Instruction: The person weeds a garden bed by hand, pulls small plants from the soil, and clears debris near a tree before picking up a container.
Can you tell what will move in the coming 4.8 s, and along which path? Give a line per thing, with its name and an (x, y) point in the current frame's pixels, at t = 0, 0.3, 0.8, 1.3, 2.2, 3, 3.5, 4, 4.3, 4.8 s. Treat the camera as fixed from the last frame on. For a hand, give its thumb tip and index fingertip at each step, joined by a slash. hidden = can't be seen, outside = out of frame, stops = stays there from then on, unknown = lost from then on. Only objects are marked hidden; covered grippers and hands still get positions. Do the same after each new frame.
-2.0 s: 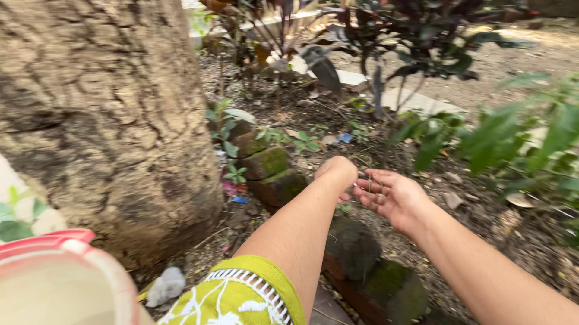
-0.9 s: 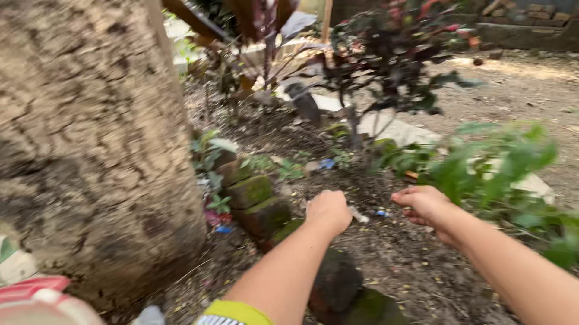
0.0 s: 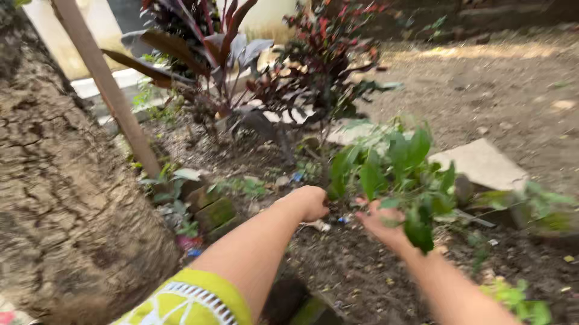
left hand: (326, 213)/(323, 208) (311, 223)/(310, 215) (289, 216)/(294, 211) (282, 220)/(283, 218) (215, 210)/(212, 215) (257, 191)/(260, 187) (279, 210)/(281, 207) (292, 218)/(294, 205) (290, 214)/(291, 209) (288, 211)/(291, 208)
right hand: (361, 211)/(368, 209) (356, 217)/(362, 200) (303, 231)/(310, 232) (299, 246)/(300, 243) (224, 216)/(218, 215) (282, 201)/(281, 201) (302, 215)/(304, 212) (298, 218)/(298, 200) (302, 220)/(301, 213) (313, 223)/(299, 211)

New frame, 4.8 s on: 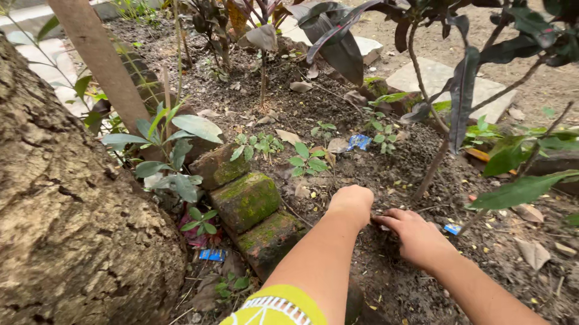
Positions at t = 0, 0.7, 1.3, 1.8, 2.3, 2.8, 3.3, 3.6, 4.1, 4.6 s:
oval brown dry leaf: hidden (385, 231) (393, 243) (360, 260) (320, 281) (268, 309) hidden hidden hidden hidden
left hand: (360, 215)/(363, 208) (338, 211)/(336, 202) (356, 212)/(355, 206) (531, 242)/(504, 229) (565, 246)/(532, 238) (264, 273)/(260, 272) (234, 276)/(229, 257) (293, 252)/(291, 234) (529, 245)/(509, 226) outside
right hand: (406, 243)/(378, 216) (376, 207)/(378, 203) (386, 214)/(388, 212) (564, 225)/(566, 218) (546, 217)/(544, 209) (299, 306)/(287, 296) outside/(273, 298) (424, 272)/(402, 264) outside/(574, 230) outside

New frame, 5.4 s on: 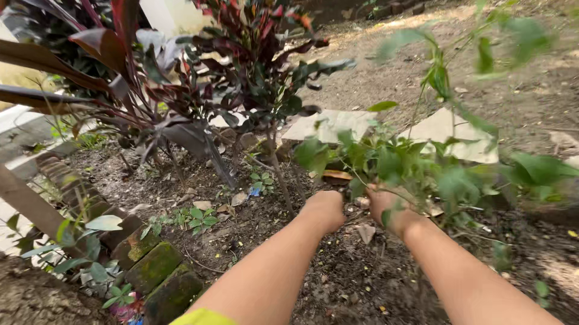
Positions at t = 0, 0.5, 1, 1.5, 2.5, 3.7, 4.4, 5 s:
left hand: (336, 218)/(336, 214) (341, 221)/(343, 211) (342, 226)/(344, 218) (347, 233)/(349, 232) (289, 201)/(279, 203) (108, 304)/(113, 305) (121, 279)/(125, 276) (189, 261)/(185, 251)
right hand: (378, 199)/(374, 198) (374, 246)/(351, 199) (366, 240)/(362, 226) (361, 240)/(354, 231) (305, 214)/(301, 198) (97, 322)/(108, 299) (186, 266)/(185, 260) (256, 223)/(253, 206)

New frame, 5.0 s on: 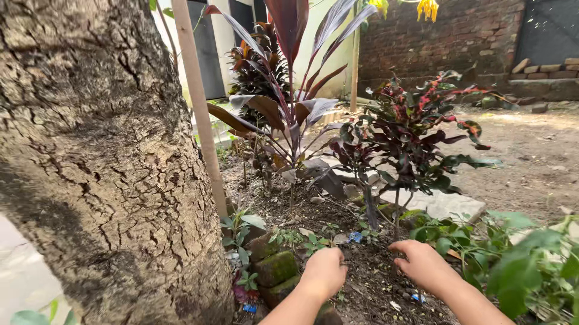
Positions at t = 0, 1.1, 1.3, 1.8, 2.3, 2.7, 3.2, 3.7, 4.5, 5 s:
broad-leaved green weed: (316, 244) (316, 244) (316, 244) (316, 244) (316, 244) (316, 244) (324, 244) (364, 235) (453, 241) (417, 235)
left hand: (347, 270)/(341, 262) (346, 248)/(338, 245) (364, 240)/(362, 241) (345, 245)/(344, 243) (299, 238)/(299, 235) (293, 237)/(292, 236) (292, 239)/(293, 238) (347, 244)/(348, 243) (434, 247)/(441, 240) (398, 235)/(398, 230)
right hand: (397, 261)/(394, 247) (404, 265)/(401, 250) (406, 261)/(402, 247) (368, 242)/(367, 233) (330, 255)/(331, 248) (311, 246)/(312, 243) (329, 257)/(322, 253) (363, 248)/(362, 246) (435, 247)/(434, 244) (401, 238)/(401, 232)

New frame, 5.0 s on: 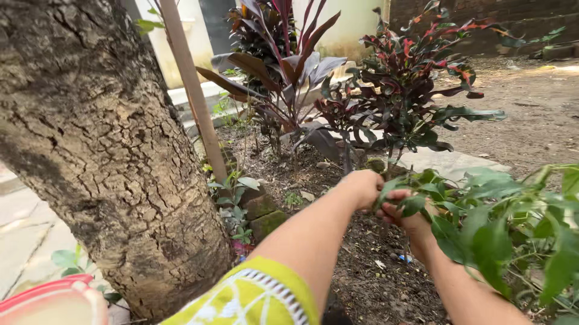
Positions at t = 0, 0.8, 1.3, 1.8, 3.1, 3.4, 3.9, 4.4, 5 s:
broad-leaved green weed: (398, 199) (257, 219) (246, 245) hidden hidden hidden hidden hidden hidden
left hand: (379, 198)/(381, 193) (248, 228)/(249, 226) (235, 238)/(235, 233) (259, 209)/(254, 211) (366, 184)/(351, 182) (362, 189)/(350, 186) (333, 205)/(335, 203) (337, 207)/(340, 206) (332, 194)/(333, 194)
right hand: (380, 201)/(382, 196) (255, 226)/(253, 223) (245, 244)/(243, 236) (286, 215)/(286, 210) (373, 182)/(377, 177) (369, 187)/(373, 182) (380, 235)/(385, 229) (355, 210)/(358, 205) (355, 196)/(358, 191)

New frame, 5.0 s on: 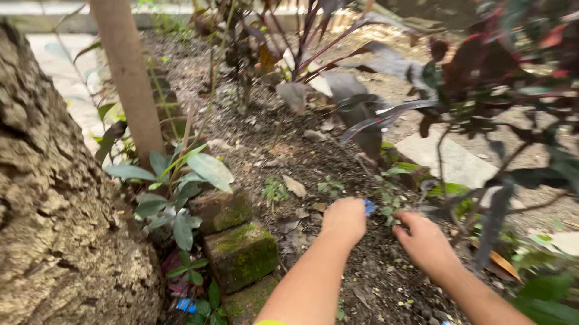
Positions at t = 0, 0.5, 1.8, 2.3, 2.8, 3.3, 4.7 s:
tall pale green weed: (390, 206) (390, 206) (371, 188) (328, 177) (357, 180) (284, 165) (409, 201)
small dark green weed: (330, 187) (330, 187) (330, 187) (330, 187) (330, 187) (336, 183) (414, 212)
left hand: (357, 217)/(356, 216) (359, 215)/(363, 212) (358, 208)/(360, 205) (329, 201)/(321, 192) (353, 201)/(349, 196) (297, 189)/(294, 184) (411, 232)/(404, 227)
right hand: (396, 229)/(398, 217) (382, 224)/(376, 214) (382, 195)/(375, 191) (385, 184)/(382, 184) (375, 199)/(368, 192) (344, 195)/(340, 185) (422, 238)/(416, 229)

